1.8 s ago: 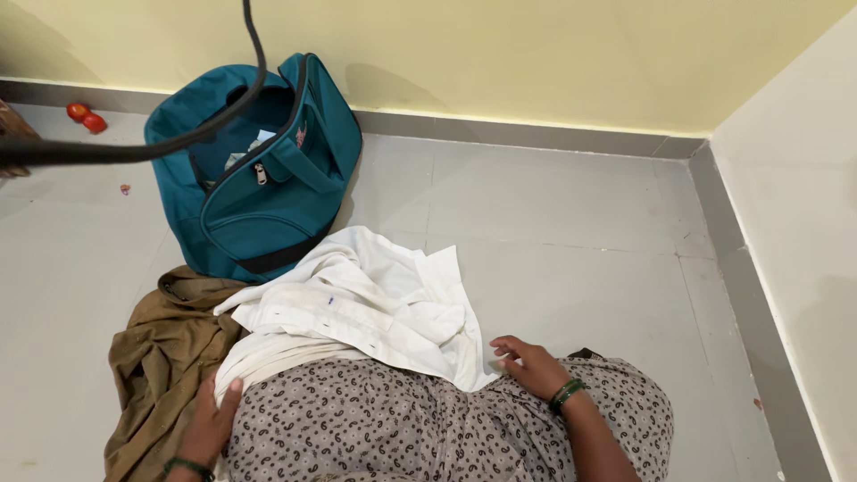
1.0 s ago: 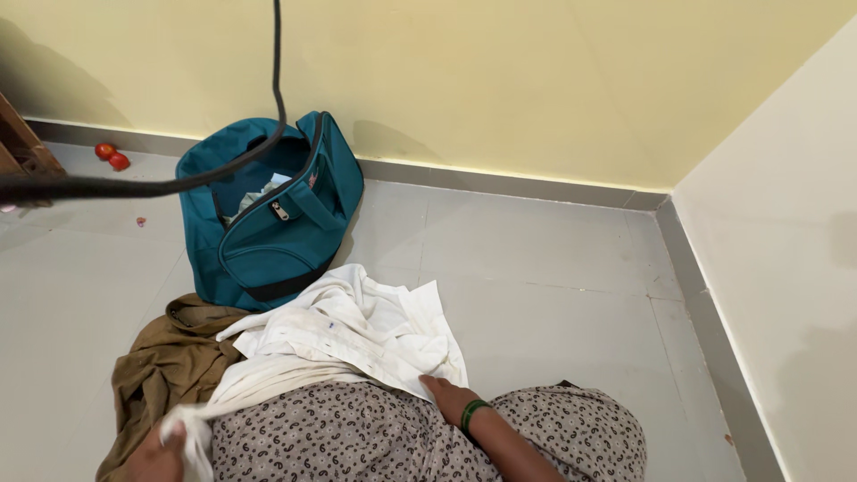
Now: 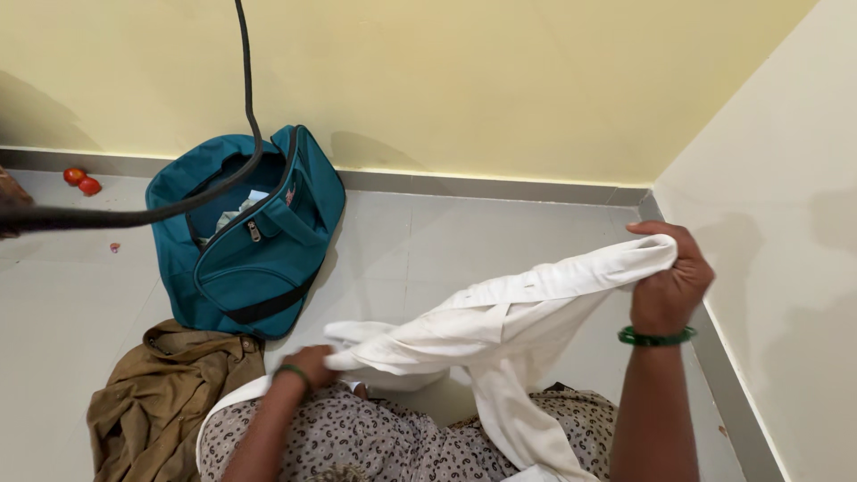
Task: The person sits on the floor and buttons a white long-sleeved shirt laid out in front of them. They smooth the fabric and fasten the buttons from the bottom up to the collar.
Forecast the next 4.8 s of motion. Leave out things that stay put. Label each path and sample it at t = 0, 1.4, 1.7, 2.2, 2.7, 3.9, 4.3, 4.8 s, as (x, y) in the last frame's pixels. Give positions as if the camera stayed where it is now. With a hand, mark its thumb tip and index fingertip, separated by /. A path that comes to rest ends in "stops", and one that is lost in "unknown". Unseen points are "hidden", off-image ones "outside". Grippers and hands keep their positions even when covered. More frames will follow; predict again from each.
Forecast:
white long-sleeved shirt: (482, 328) (447, 328) (448, 324) (461, 318) (449, 262) (480, 315) (479, 315) (464, 290)
left hand: (338, 370)/(334, 360) (393, 354)/(375, 328) (403, 332)/(388, 332) (427, 309)/(409, 307) (404, 209)/(379, 195) (478, 403)/(485, 401) (433, 330)/(403, 312) (355, 277)/(343, 251)
right hand: (653, 238)/(640, 235) (482, 350)/(502, 323) (484, 356)/(495, 310) (480, 348)/(475, 333) (522, 294)/(518, 287) (616, 319)/(597, 303) (583, 314)/(590, 307) (565, 292)/(569, 276)

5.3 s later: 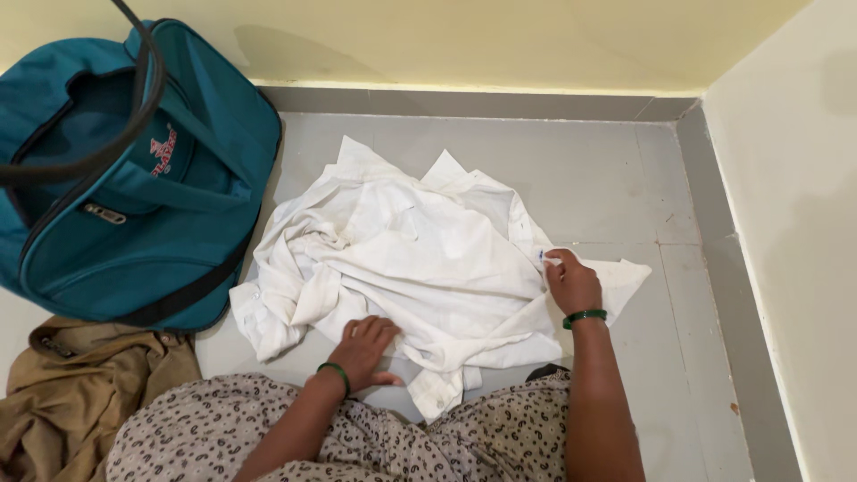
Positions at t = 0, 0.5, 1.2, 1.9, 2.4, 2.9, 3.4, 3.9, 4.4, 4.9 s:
white long-sleeved shirt: (422, 268) (414, 270) (403, 292) (404, 289) (401, 294) (377, 310) (372, 298) (388, 321) (425, 244) (403, 246)
left hand: (397, 380)/(398, 327) (370, 333)/(373, 326) (322, 359)/(316, 360) (354, 364)/(341, 321) (345, 348)/(344, 333) (323, 359)/(321, 359) (417, 310)/(399, 294) (390, 309)/(381, 314) (423, 216)/(416, 192) (360, 373)/(322, 314)
right hand: (549, 269)/(549, 259) (433, 424)/(410, 401) (638, 349)/(694, 350) (532, 321)/(553, 293) (585, 301)/(590, 294) (507, 326)/(505, 310) (524, 331)/(531, 311) (542, 360)/(555, 360) (572, 284)/(596, 264) (493, 311)/(483, 277)

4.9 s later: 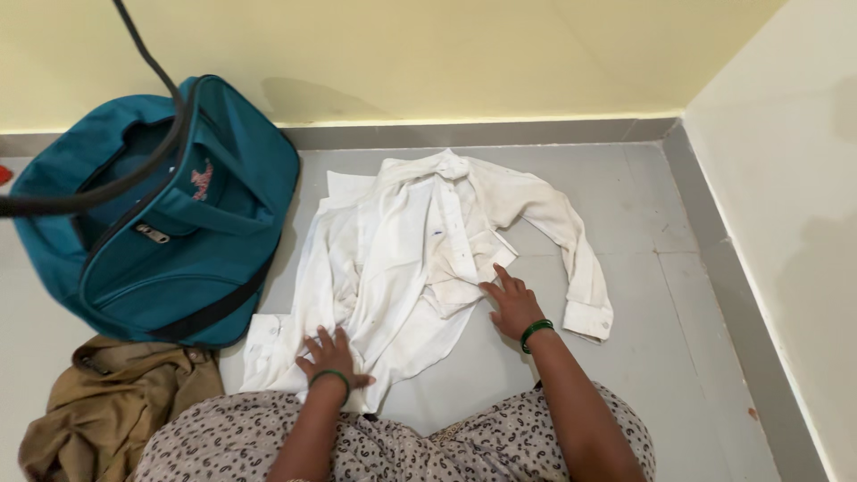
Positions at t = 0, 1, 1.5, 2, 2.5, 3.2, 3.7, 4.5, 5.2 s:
white long-sleeved shirt: (408, 261) (399, 285) (408, 295) (406, 298) (411, 292) (406, 290) (405, 295) (388, 295) (380, 301)
left hand: (373, 383)/(336, 329) (403, 401)/(413, 366) (393, 425)/(399, 425) (416, 433)/(424, 437) (428, 376)/(412, 340) (416, 377)/(404, 371) (393, 399)/(385, 390) (399, 421)/(409, 403) (398, 422)/(397, 411)
right hand: (496, 318)/(484, 286) (514, 308)/(514, 288) (607, 297)/(606, 286) (459, 360)/(447, 334) (503, 318)/(505, 317) (507, 305)/(510, 298) (503, 310)/(505, 303) (410, 377)/(433, 353) (417, 353)/(421, 340)

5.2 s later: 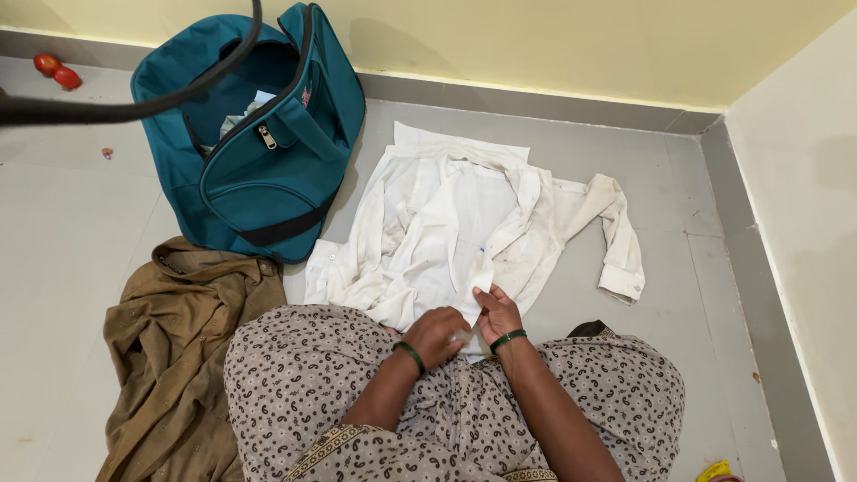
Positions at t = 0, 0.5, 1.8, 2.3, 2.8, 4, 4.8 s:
white long-sleeved shirt: (450, 237) (449, 238) (457, 232) (459, 234) (461, 238) (457, 250) (457, 255)
left hand: (461, 344)/(464, 333) (366, 287)/(347, 269) (435, 293)/(430, 259) (413, 291)/(392, 276) (265, 262)/(231, 288) (379, 360)/(371, 355) (414, 327)/(386, 339)

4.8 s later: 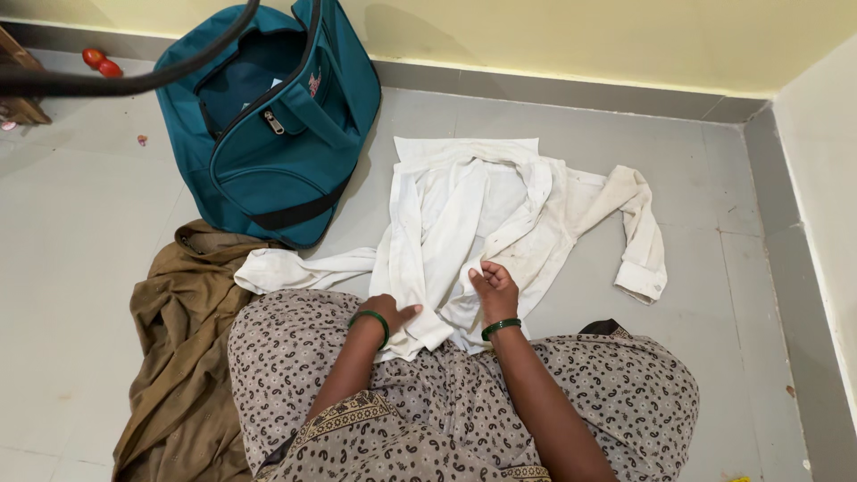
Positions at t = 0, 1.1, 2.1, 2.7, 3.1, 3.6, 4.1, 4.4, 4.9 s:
left hand: (421, 311)/(394, 323) (440, 299)/(436, 285) (407, 276)/(411, 269) (402, 263)/(393, 248) (377, 258)/(371, 246) (440, 289)/(439, 280) (436, 298)/(439, 274) (435, 284)/(443, 278) (440, 280)/(441, 281)
right hand: (472, 271)/(479, 265) (451, 290)/(443, 285) (464, 285)/(462, 279) (445, 304)/(456, 279) (458, 295)/(458, 270) (442, 308)/(441, 285) (450, 313)/(451, 285) (451, 321)/(446, 283) (446, 309)/(443, 287)

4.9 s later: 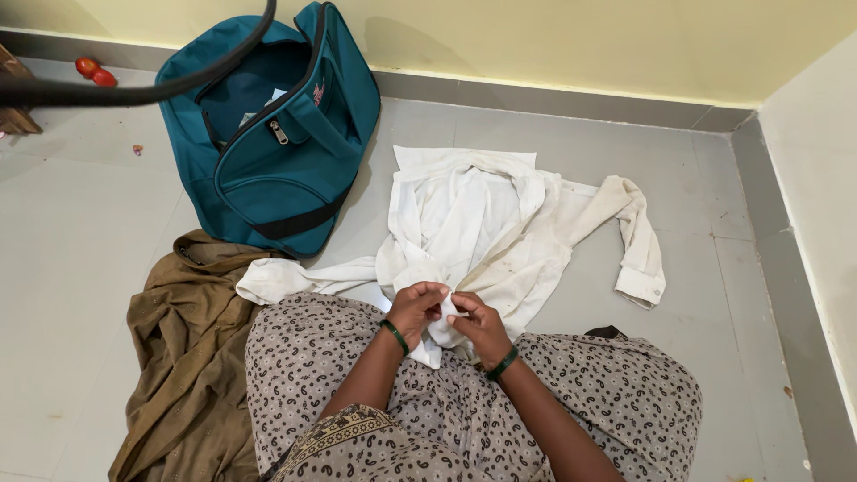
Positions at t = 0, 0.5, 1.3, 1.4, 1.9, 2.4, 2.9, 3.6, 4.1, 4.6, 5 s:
left hand: (446, 291)/(446, 292) (413, 277)/(409, 277) (451, 312)/(447, 311) (453, 310)/(448, 309) (463, 308)/(461, 306) (458, 308)/(460, 303) (459, 309)/(460, 304) (458, 312)/(456, 307) (455, 311)/(450, 302) (406, 263)/(381, 248) (387, 274)/(360, 260)
right hand: (451, 320)/(448, 298) (472, 299)/(475, 288) (466, 303)/(467, 299) (466, 305)/(469, 296) (467, 306)/(475, 296) (466, 306)/(472, 297) (469, 311)/(467, 301) (462, 321)/(468, 302) (456, 320)/(461, 314) (521, 282)/(532, 279) (460, 319)/(480, 300)

